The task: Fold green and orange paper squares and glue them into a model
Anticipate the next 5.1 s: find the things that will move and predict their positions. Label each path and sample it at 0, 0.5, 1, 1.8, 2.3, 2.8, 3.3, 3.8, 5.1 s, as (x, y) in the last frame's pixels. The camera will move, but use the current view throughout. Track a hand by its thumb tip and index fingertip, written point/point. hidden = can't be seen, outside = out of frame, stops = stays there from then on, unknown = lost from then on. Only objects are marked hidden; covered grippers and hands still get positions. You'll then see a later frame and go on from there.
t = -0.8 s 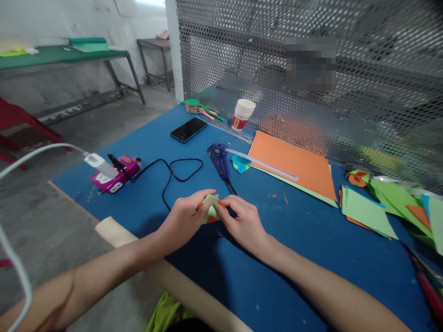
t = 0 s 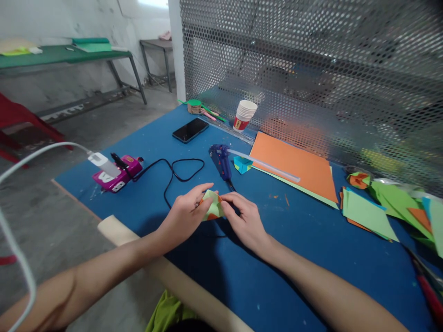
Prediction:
orange and pale green folded paper unit: (213, 206) (225, 199) (271, 203) (279, 203) (278, 202) (273, 208) (273, 208) hidden (273, 203)
green and blue folded paper unit: (242, 165) (242, 165) (242, 165) (242, 165) (242, 165) (242, 165) (260, 163) (260, 209) (249, 219)
left hand: (213, 198)/(215, 186) (203, 186)/(209, 186) (215, 190)/(213, 195) (166, 216)/(137, 234) unknown
right hand: (223, 202)/(216, 204) (234, 192)/(229, 199) (276, 196)/(270, 199) (285, 197)/(279, 198) (285, 197)/(279, 195) (279, 173)/(271, 172) (269, 158)/(265, 162) (273, 214)/(263, 207) (290, 203)/(291, 197)

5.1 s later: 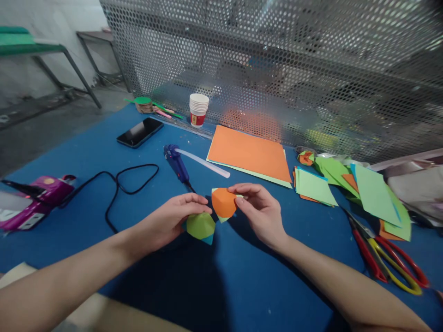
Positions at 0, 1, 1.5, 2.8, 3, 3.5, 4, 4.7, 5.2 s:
orange and pale green folded paper unit: (224, 203) (228, 207) (229, 208) (221, 215) (222, 213) (217, 209) (219, 206) (220, 206) (221, 203)
green and blue folded paper unit: (201, 227) (201, 205) (202, 207) (202, 211) (203, 209) (198, 207) (200, 209) (201, 208) (205, 207)
left hand: (210, 209)/(210, 205) (198, 205)/(197, 188) (201, 206)/(196, 197) (205, 205)/(202, 201) (205, 206)/(202, 202) (204, 204)/(201, 200) (200, 198)/(199, 192) (197, 197)/(198, 193) (200, 206)/(203, 191)
right hand: (237, 200)/(237, 194) (234, 197)/(235, 186) (235, 197)/(235, 185) (225, 202)/(229, 195) (225, 200)/(229, 194) (228, 196)/(228, 193) (226, 200)/(228, 192) (222, 209)/(220, 196) (225, 205)/(220, 195)

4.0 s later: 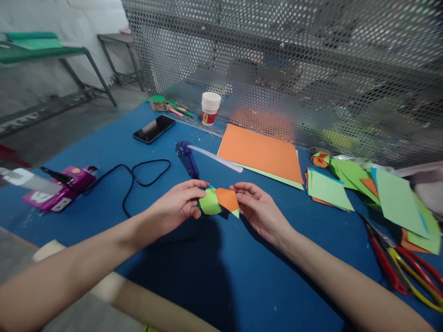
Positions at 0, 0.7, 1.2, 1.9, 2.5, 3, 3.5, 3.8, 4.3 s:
orange and pale green folded paper unit: (228, 200) (229, 200) (231, 197) (229, 201) (230, 197) (231, 194) (229, 194) (235, 188) (236, 187)
green and blue folded paper unit: (210, 202) (211, 200) (215, 200) (214, 198) (209, 192) (212, 188) (212, 193) (211, 189) (211, 194)
left hand: (210, 192)/(209, 186) (208, 190)/(208, 187) (210, 199)/(213, 185) (211, 195)/(209, 189) (206, 194)/(205, 178) (212, 195)/(205, 182) (216, 202)/(206, 189) (211, 196)/(203, 185) (210, 194)/(206, 187)
right hand: (236, 194)/(238, 187) (232, 203)/(230, 190) (234, 200)/(230, 190) (228, 216)/(226, 195) (233, 212)/(231, 192) (234, 209)/(234, 190) (234, 211)/(231, 195) (238, 202)/(239, 184) (239, 200)/(241, 183)

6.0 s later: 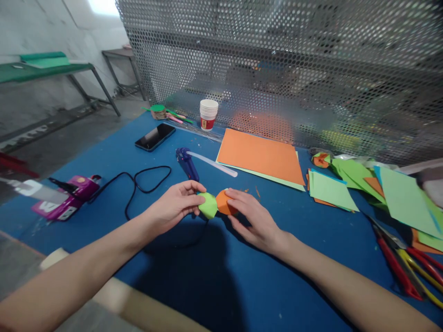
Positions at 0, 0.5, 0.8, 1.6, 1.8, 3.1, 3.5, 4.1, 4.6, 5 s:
orange and pale green folded paper unit: (226, 202) (226, 202) (227, 203) (225, 201) (225, 202) (225, 220) (226, 220) (227, 212) (229, 218) (228, 217)
green and blue folded paper unit: (208, 206) (209, 204) (209, 205) (208, 200) (209, 203) (214, 203) (214, 203) (218, 194) (216, 202) (215, 200)
left hand: (209, 200)/(205, 192) (207, 197)/(200, 195) (207, 204)/(205, 195) (205, 207)/(205, 197) (205, 210)/(208, 201) (212, 202)/(212, 188) (213, 206)/(211, 198) (206, 192)/(207, 184) (211, 207)/(212, 187) (211, 205)/(210, 186)
right hand: (233, 217)/(225, 202) (232, 217)/(227, 199) (241, 210)/(231, 194) (233, 208)/(226, 189) (231, 211)/(223, 193) (230, 217)/(227, 202) (229, 215)/(229, 200) (235, 209)/(232, 196) (236, 216)/(231, 198) (234, 213)/(231, 198)

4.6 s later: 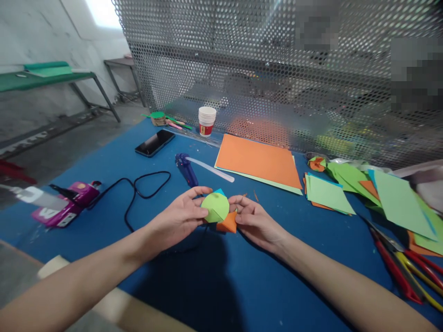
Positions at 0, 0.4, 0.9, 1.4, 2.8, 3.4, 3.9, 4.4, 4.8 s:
orange and pale green folded paper unit: (228, 222) (226, 222) (224, 215) (228, 210) (236, 222) (228, 227) (230, 225) (236, 221) (234, 203)
green and blue folded paper unit: (215, 207) (214, 205) (209, 201) (209, 198) (210, 201) (213, 209) (216, 212) (217, 211) (215, 202)
left hand: (210, 212)/(211, 192) (210, 210)/(209, 191) (206, 196)/(207, 192) (203, 195)/(208, 187) (206, 200)/(207, 187) (211, 208)/(215, 195) (213, 210)/(216, 200) (213, 207)/(216, 197) (210, 201)/(210, 187)
right hand: (234, 220)/(229, 203) (233, 217)/(230, 202) (236, 206)/(234, 197) (239, 204)/(241, 191) (237, 211)/(231, 198) (230, 220)/(226, 204) (230, 220)/(227, 201) (241, 206)/(235, 193) (238, 201)/(230, 192)

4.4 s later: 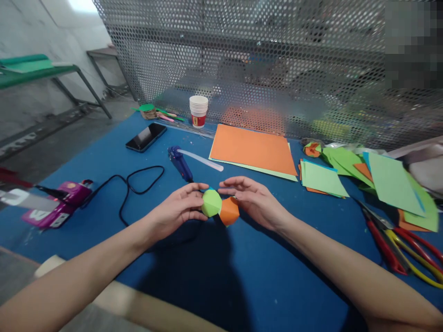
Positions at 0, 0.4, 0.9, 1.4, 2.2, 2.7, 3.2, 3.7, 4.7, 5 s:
orange and pale green folded paper unit: (229, 211) (227, 193) (226, 194) (227, 193) (226, 192) (236, 177) stops
green and blue folded paper unit: (211, 203) (208, 194) (208, 194) (208, 194) (209, 192) (222, 176) stops
left hand: (207, 199)/(210, 188) (203, 193)/(203, 179) (206, 197)/(203, 180) (206, 198)/(204, 180) (205, 194)/(203, 181) (204, 194)/(203, 187) (217, 228)/(221, 234) (226, 274)/(224, 286) (223, 281)/(227, 281) (223, 278)/(218, 281)
right hand: (234, 196)/(228, 184) (231, 191)/(224, 183) (230, 198)/(223, 187) (230, 197)/(223, 188) (229, 195)/(220, 188) (238, 176)/(237, 179) (254, 174)/(258, 187) (234, 218)/(226, 202) (231, 230)/(224, 212) (233, 233)/(238, 210)

